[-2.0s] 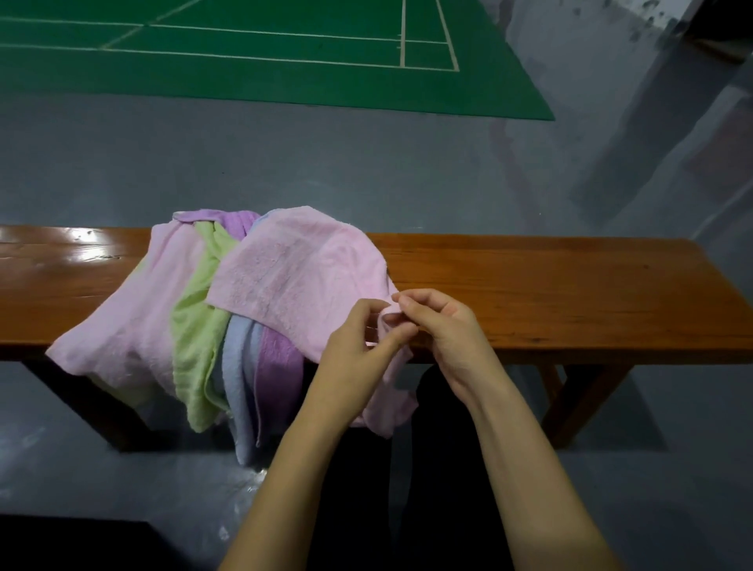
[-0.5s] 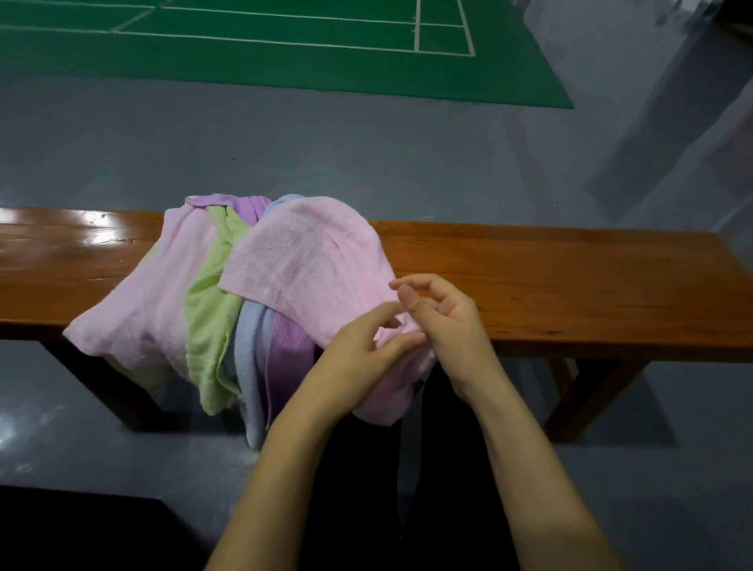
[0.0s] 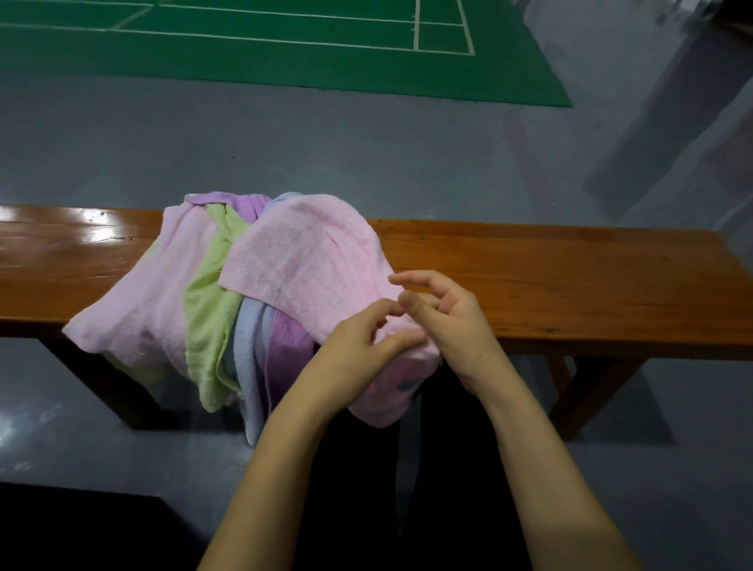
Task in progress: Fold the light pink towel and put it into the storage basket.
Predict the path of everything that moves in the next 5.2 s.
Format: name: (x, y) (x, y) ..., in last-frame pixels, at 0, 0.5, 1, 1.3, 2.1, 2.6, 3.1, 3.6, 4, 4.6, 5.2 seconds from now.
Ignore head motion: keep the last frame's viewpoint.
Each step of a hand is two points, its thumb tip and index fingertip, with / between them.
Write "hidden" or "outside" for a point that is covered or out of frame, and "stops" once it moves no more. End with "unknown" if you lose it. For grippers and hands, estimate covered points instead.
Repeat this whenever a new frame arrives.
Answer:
light pink towel: (327, 283) (344, 326) (327, 293) (355, 330) (391, 353) (383, 354) (369, 347) (408, 350) (412, 358) (410, 373) (408, 373)
left hand: (422, 331)/(418, 311) (324, 293)/(320, 298) (411, 312)/(402, 327) (366, 292)/(364, 306) (408, 300)/(408, 316) (392, 288)/(389, 258) (329, 282)/(331, 301) (420, 304)/(424, 280) (426, 307)/(430, 305) (439, 314)/(402, 341) (340, 325)/(287, 351)
right hand: (394, 296)/(389, 282) (412, 318)/(431, 342) (400, 312)/(396, 318) (424, 331)/(417, 331) (415, 304)/(414, 302) (417, 287)/(398, 290) (466, 315)/(445, 309) (434, 285)/(406, 285) (438, 299)/(415, 292) (444, 315)/(432, 319) (536, 312)/(524, 309)

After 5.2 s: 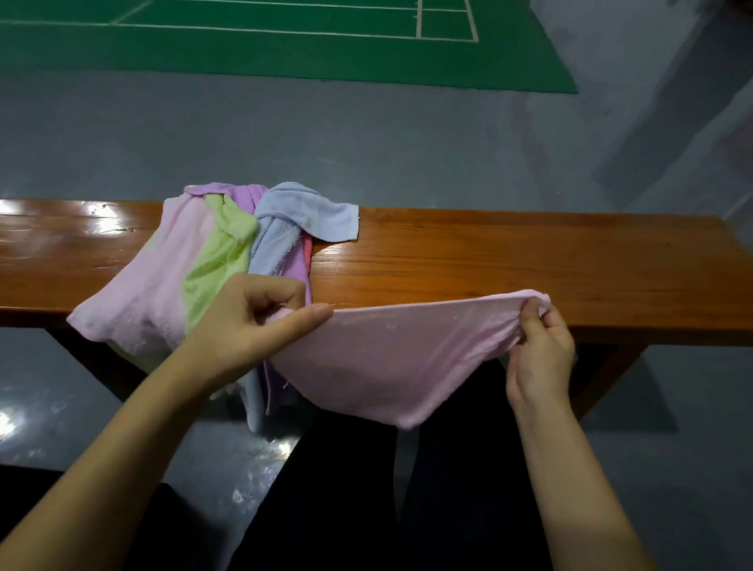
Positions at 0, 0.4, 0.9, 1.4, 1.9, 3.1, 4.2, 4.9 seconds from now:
light pink towel: (400, 356) (394, 342) (395, 333) (393, 271) (402, 291) (386, 286) (396, 278) (400, 302)
left hand: (329, 307)/(277, 333) (269, 297)/(272, 256) (266, 295)/(265, 287) (207, 161)/(192, 161) (185, 115)/(184, 113) (333, 274)/(329, 277) (345, 252)/(345, 258) (368, 306)/(370, 290)
right hand: (531, 297)/(518, 293) (534, 289)/(523, 290) (543, 267)/(530, 272) (586, 173)/(579, 191) (641, 104)/(617, 131) (388, 280)/(391, 248) (359, 267)/(354, 264) (384, 273)/(373, 272)

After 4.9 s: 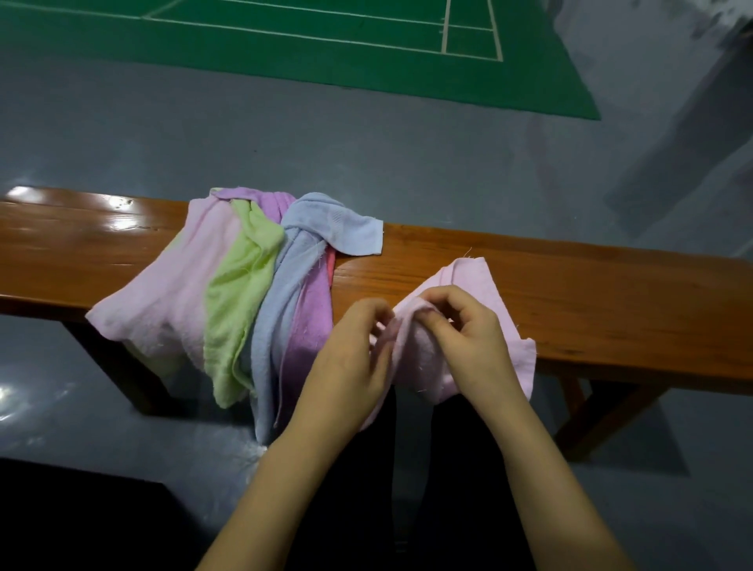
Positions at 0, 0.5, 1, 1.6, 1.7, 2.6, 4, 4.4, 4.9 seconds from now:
light pink towel: (433, 336) (431, 338) (459, 299) (481, 112) (488, 106) (414, 304) (409, 310) (435, 314) outside
left hand: (399, 337)/(404, 321) (340, 393)/(344, 397) (361, 229)/(359, 212) outside (412, 31)/(419, 46) (377, 241)/(363, 263) (389, 289)/(370, 292) (418, 267)/(412, 264) outside
right hand: (417, 303)/(408, 302) (464, 289)/(460, 285) (593, 219)/(598, 219) (668, 2)/(642, 16) (648, 53)/(632, 59) (479, 247)/(472, 251) (435, 295)/(444, 298) (475, 302)/(484, 306) outside

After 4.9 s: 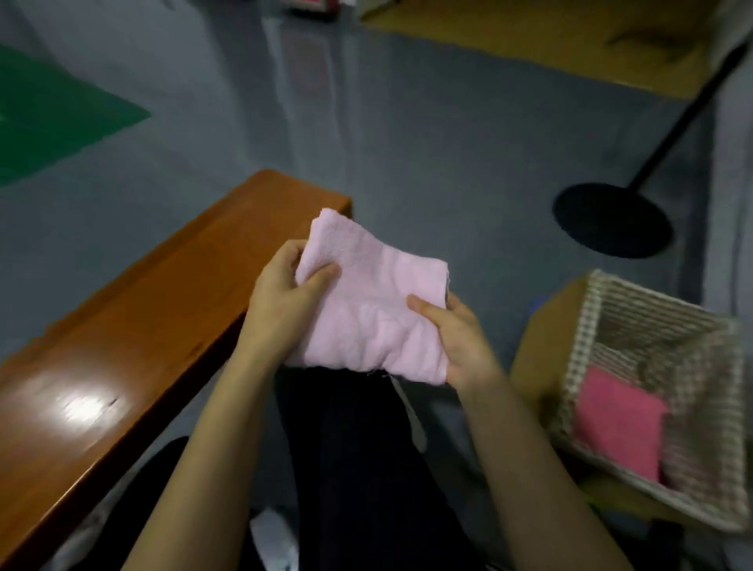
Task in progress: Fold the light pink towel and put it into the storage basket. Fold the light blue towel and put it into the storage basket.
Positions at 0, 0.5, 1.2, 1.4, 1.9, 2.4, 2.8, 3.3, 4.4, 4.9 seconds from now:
light pink towel: (372, 304) (604, 370) (626, 421) (617, 424) (615, 427) (640, 431) (640, 431) hidden hidden hidden
left hand: (336, 261)/(330, 253) (591, 317)/(571, 320) (621, 375)/(602, 372) (616, 378)/(594, 373) (613, 377)/(595, 373) (562, 319)/(548, 319) (337, 281)/(329, 287) (3, 461)/(5, 467) outside outside
right hand: (406, 296)/(408, 288) (694, 370)/(699, 365) (699, 410)/(705, 409) (690, 414)/(693, 415) (693, 419)/(685, 420) (598, 333)/(596, 335) (382, 278)/(382, 280) (89, 402)/(91, 395) outside outside

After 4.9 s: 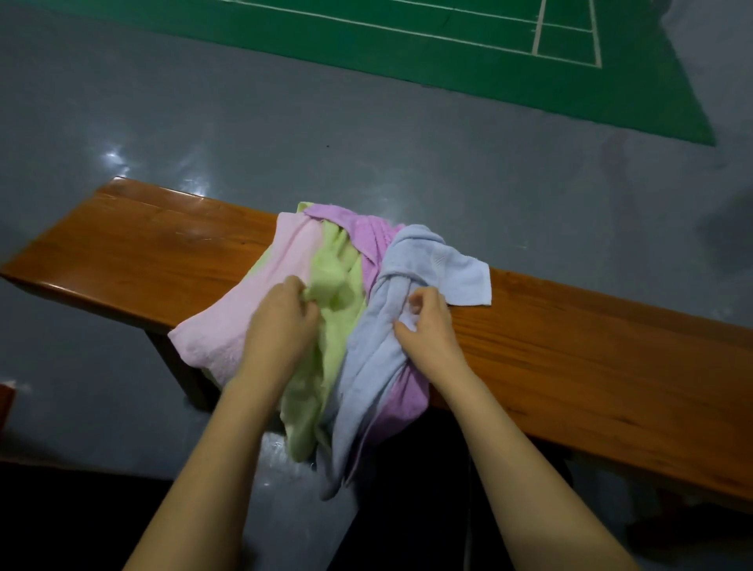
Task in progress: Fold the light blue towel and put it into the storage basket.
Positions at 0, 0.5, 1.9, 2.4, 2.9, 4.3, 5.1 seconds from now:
light blue towel: (382, 324) (416, 341) (572, 433) (651, 531) (632, 554) outside outside
light green towel: (327, 318) (325, 345) stops
left hand: (307, 302)/(300, 303) (387, 349)/(371, 346) (518, 394)/(531, 419) (510, 440)/(475, 436) (455, 409)/(399, 428) (607, 478)/(588, 473) (618, 486)/(589, 487)
right hand: (396, 322)/(406, 302) (443, 354)/(433, 341) (594, 417)/(580, 380) (621, 413)/(626, 430) (660, 429)/(669, 451) (595, 474)/(605, 482) (590, 489)/(596, 498)

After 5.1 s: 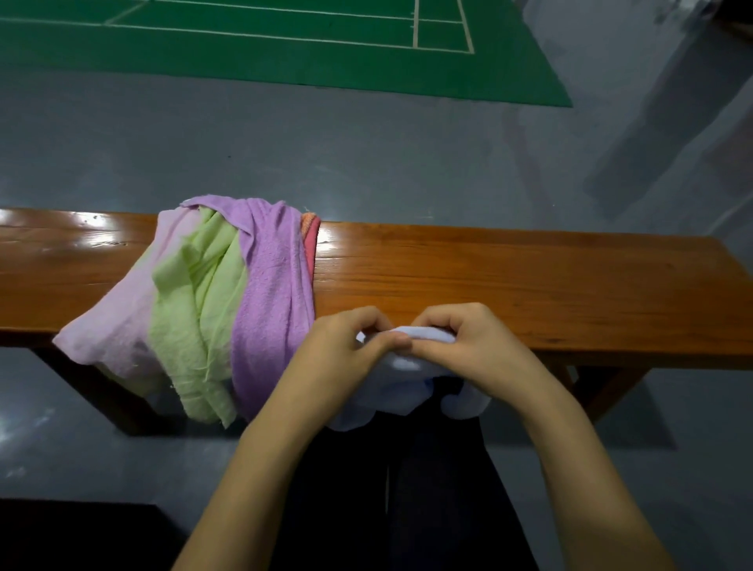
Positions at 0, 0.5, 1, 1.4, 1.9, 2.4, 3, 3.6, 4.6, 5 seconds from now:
light blue towel: (398, 377) (374, 352) (370, 366) (389, 362) (398, 364) (408, 363) (396, 382) (383, 384) (388, 261) (391, 286)
left hand: (413, 332)/(399, 341) (289, 297)/(281, 296) (327, 341)/(364, 315) (387, 324)/(398, 294) (407, 306)/(406, 310) (421, 323)/(399, 343) (319, 367)/(285, 387) (262, 355)/(256, 338) (175, 120)/(156, 150) (187, 133)/(186, 167)
right hand: (400, 342)/(403, 346) (445, 320)/(460, 319) (389, 315)/(395, 314) (396, 320)/(396, 304) (425, 314)/(401, 307) (429, 319)/(417, 323) (520, 340)/(503, 339) (530, 345)/(514, 344) (646, 111)/(640, 143) (642, 109)/(629, 138)

